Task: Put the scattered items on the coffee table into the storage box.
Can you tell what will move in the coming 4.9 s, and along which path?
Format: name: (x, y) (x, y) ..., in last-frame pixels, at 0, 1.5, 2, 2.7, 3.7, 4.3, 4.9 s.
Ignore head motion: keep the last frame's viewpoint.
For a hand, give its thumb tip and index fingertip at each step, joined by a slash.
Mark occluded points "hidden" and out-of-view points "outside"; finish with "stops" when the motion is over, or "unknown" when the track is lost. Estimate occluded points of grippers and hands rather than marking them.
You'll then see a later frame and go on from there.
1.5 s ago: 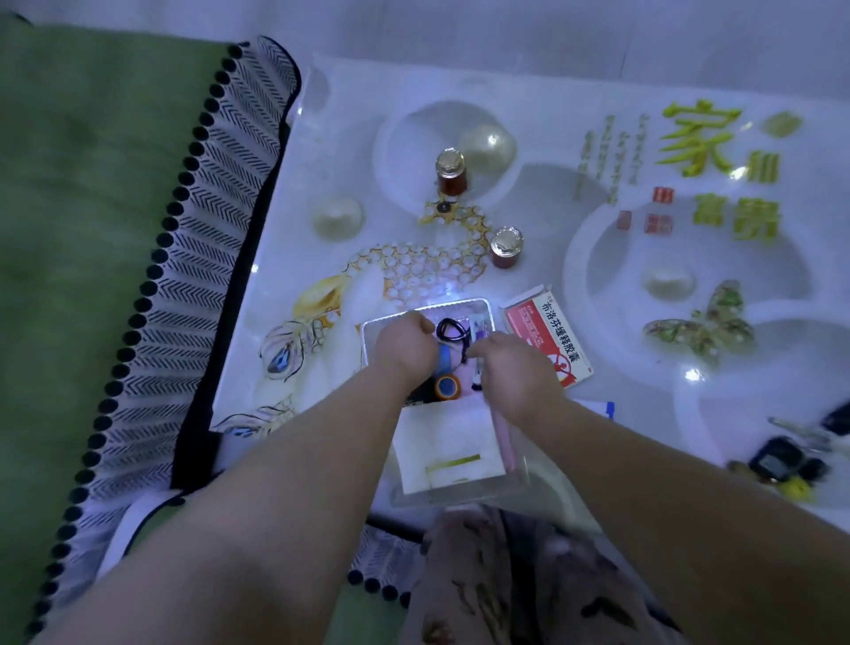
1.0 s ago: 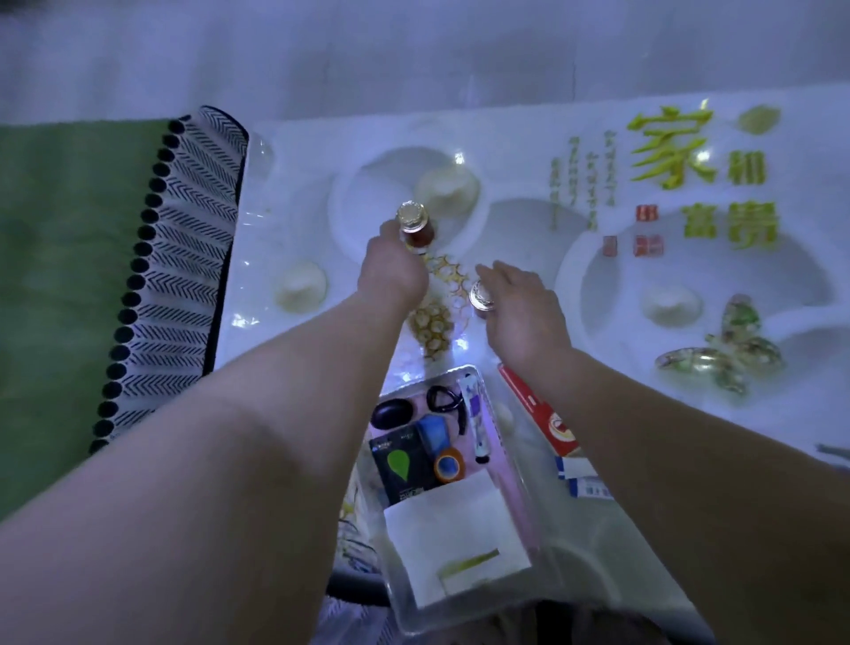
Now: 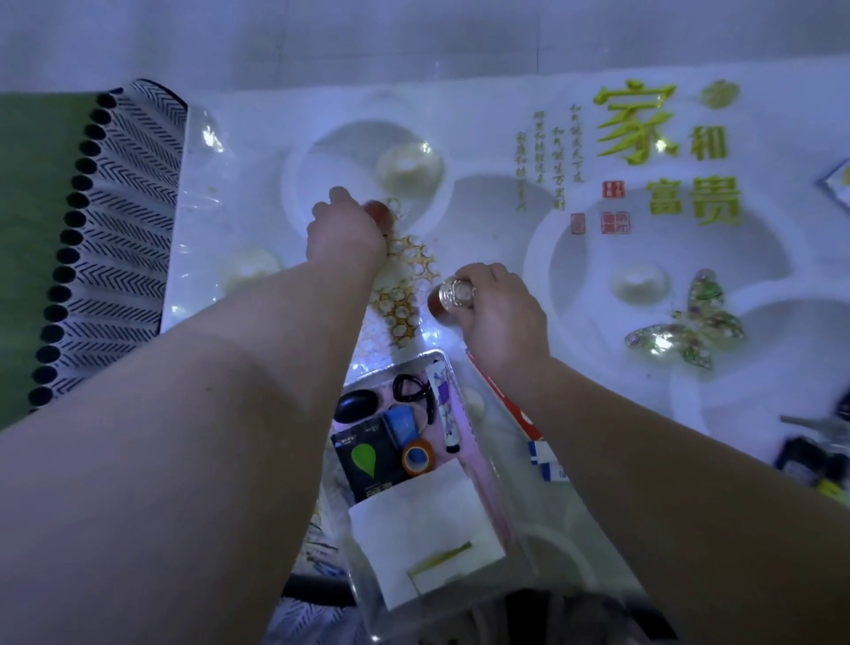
small red jar with gold lid: (376, 217) (371, 425) (387, 437) (420, 429) (413, 428) stops
small red jar with gold lid: (452, 297) (446, 453) (426, 470) (436, 473) stops
red and white medicine box: (511, 403) (511, 403) (511, 403) (511, 403) (533, 376) (544, 368) (478, 423)
left hand: (364, 218)/(341, 204) (347, 431)/(331, 433) (366, 436)/(350, 434) (384, 434)/(387, 412) (565, 393)/(503, 393) (564, 375)/(506, 375) (460, 427)/(438, 419)
right hand: (451, 300)/(458, 274) (463, 450)/(449, 427) (432, 467)/(421, 438) (474, 458)/(430, 429) (662, 447)/(627, 427) (621, 478)/(601, 446) (585, 485)/(545, 459)

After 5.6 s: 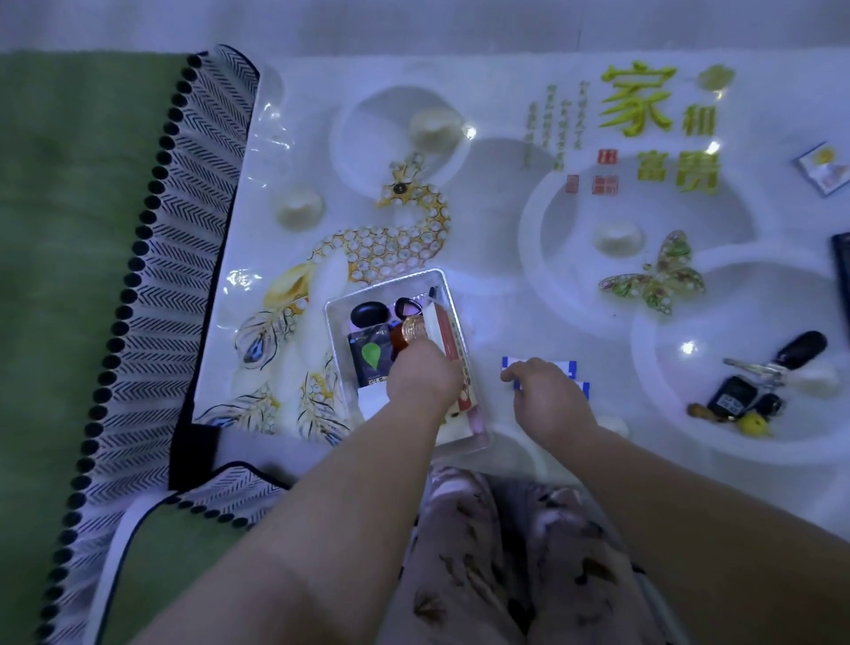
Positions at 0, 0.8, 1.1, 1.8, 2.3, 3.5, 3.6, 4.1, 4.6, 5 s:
red and white medicine box: (449, 356) (694, 402) stops
blue and white sachets: (547, 376) (547, 376) (563, 377) (565, 376) (500, 343) (568, 311) stops
clear plastic storage box: (402, 366) (402, 366) (402, 366) (402, 366) (402, 366) (403, 370) (419, 371) (599, 356) (658, 346) (658, 346)
left hand: (452, 358)/(437, 362) (502, 339)/(486, 363) (543, 371)/(542, 359) (538, 375)/(542, 365) (486, 364)/(480, 362) (352, 384)/(351, 387) (365, 381)/(361, 382) (542, 367)/(529, 358) (764, 353)/(753, 336) (787, 361)/(790, 336)
right hand: (531, 386)/(506, 369) (574, 388)/(553, 369) (609, 393)/(588, 377) (616, 398)/(596, 381) (562, 387)/(540, 372) (487, 393)/(487, 373) (497, 394)/(493, 377) (691, 402)/(677, 380) (847, 427)/(808, 417) (829, 448)/(808, 432)

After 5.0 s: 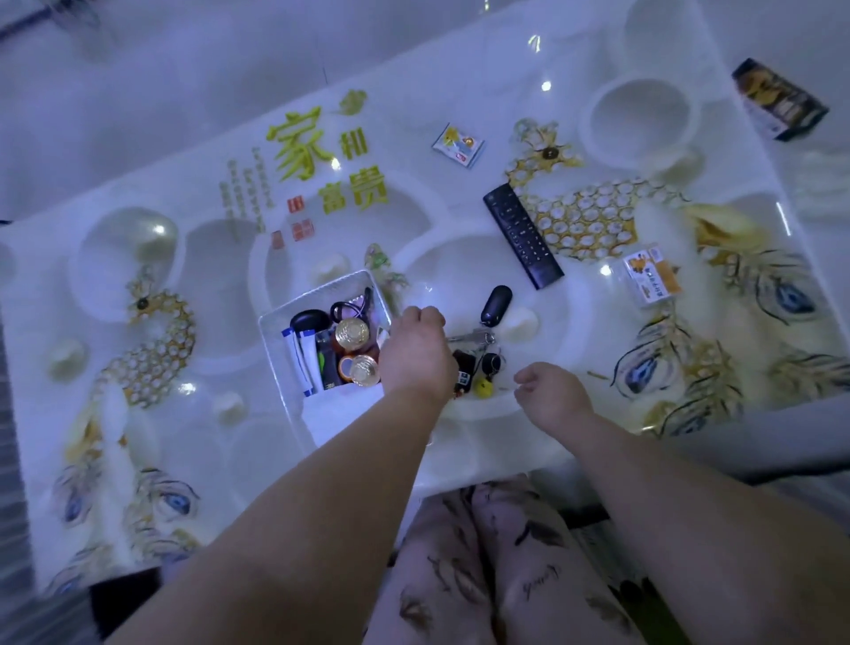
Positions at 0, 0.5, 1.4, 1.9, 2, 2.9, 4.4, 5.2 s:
bunch of keys with black fobs: (479, 351) (478, 351) (435, 372) (319, 366) (302, 364) (333, 374) stops
small white and yellow packet: (458, 145) (458, 145) (458, 145) (458, 145) (458, 145) (458, 145) (473, 156) (539, 248)
left hand: (422, 345)/(433, 318) (366, 340)/(374, 322) (293, 377)/(295, 366) (235, 427)/(247, 416) (237, 423)/(247, 408) (345, 337)/(365, 329) (479, 155)/(457, 155) (553, 240)/(539, 245)
right hand: (523, 388)/(517, 377) (493, 352)/(489, 363) (418, 359)/(423, 340) (268, 371)/(248, 364) (265, 370)/(244, 364) (441, 322)/(421, 317) (580, 240)/(557, 206) (642, 290)/(685, 234)

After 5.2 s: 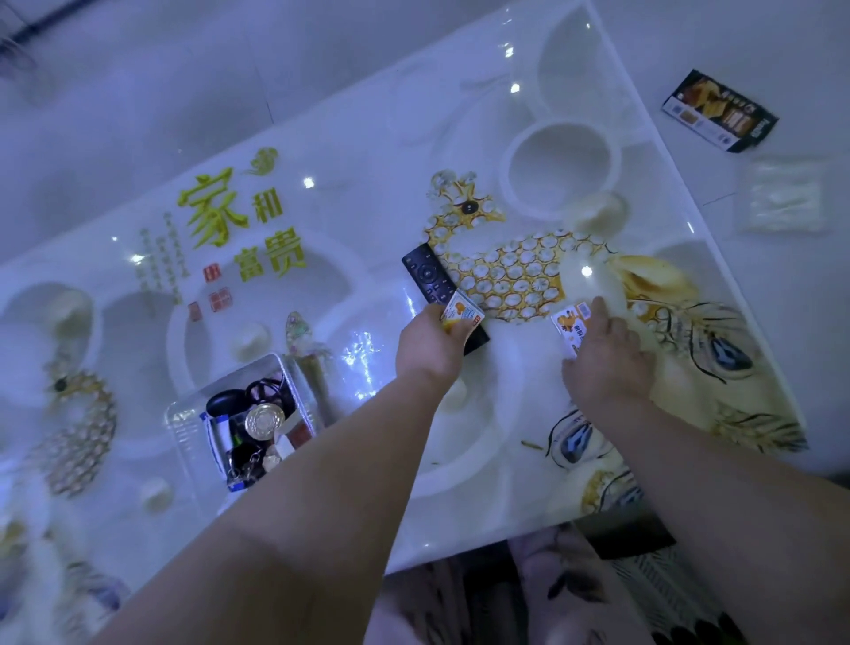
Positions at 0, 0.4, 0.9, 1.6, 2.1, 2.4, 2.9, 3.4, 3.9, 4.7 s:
small white and yellow packet: (461, 314) (405, 351) (202, 429) (228, 440) (228, 440) (228, 440) (228, 440) (228, 440) (228, 440) hidden
small orange and white plastic case: (575, 327) (522, 346) (316, 400) (202, 427) stops
black remote control: (442, 295) (442, 295) (442, 295) (442, 295) (442, 295) (442, 295) (447, 299) (452, 291) (418, 317) (279, 467)
left hand: (463, 316)/(454, 317) (397, 367)/(393, 368) (181, 458)/(183, 456) (172, 506)/(187, 489) (176, 491)/(186, 480) (241, 443)/(254, 432) (377, 369)/(384, 356) (380, 376)/(390, 368) (323, 423)/(340, 409) (150, 575)/(177, 547)
right hand: (568, 358)/(607, 296) (509, 381)/(544, 311) (290, 443)/(306, 370) (214, 445)/(167, 400) (229, 437)/(201, 394) (325, 402)/(310, 367) (456, 342)/(466, 321) (450, 347)/(476, 309) (399, 401)/(418, 380) (208, 593)/(237, 551)

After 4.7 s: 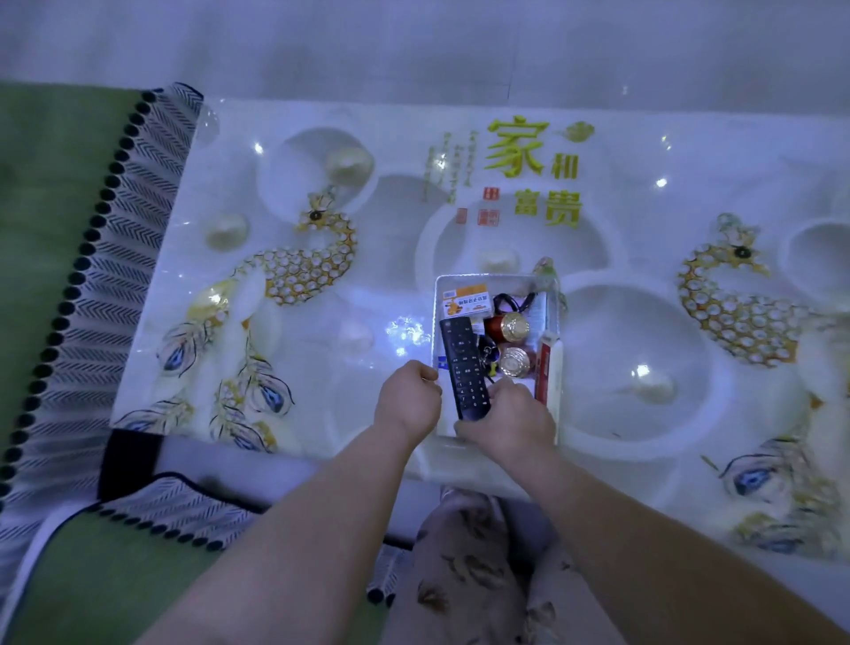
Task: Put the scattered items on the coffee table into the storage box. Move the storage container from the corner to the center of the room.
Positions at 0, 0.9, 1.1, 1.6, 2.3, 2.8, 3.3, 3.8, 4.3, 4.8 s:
clear plastic storage box: (497, 362) (493, 361) (496, 360) (513, 371) (706, 338) outside outside outside stops
black remote control: (465, 370) outside stops
left hand: (424, 385)/(435, 378) (422, 391)/(425, 378) (425, 388)/(437, 386) (444, 403)/(440, 404) (634, 332)/(651, 336) (781, 266)/(802, 269) (813, 238)/(844, 235) outside outside outside
right hand: (463, 422)/(488, 405) (571, 395)/(565, 388) (565, 402)/(558, 394) (592, 407)/(587, 400) (805, 391)/(789, 374) outside outside outside outside outside

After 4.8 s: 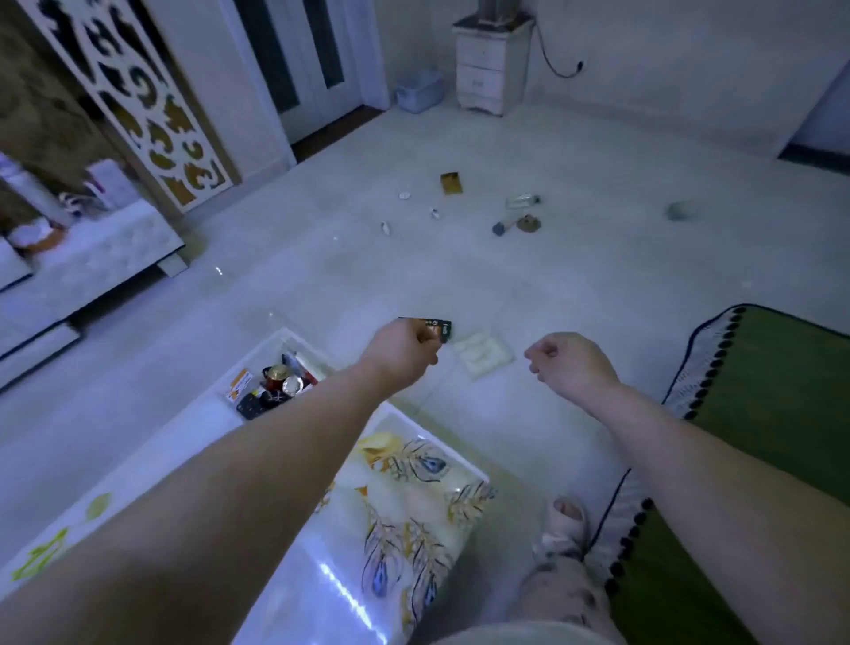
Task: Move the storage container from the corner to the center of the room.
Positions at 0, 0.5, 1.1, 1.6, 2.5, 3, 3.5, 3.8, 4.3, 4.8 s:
left hand: (431, 342)/(434, 352) (534, 225)/(539, 232) (400, 127)/(406, 130) (330, 44)/(334, 47) outside/(338, 2) outside outside outside outside (382, 11)/(383, 13)
right hand: (533, 351)/(525, 363) (596, 229)/(587, 235) (458, 131)/(455, 134) (377, 55)/(372, 57) (363, 5)/(359, 7) outside outside outside outside (405, 10)/(405, 14)

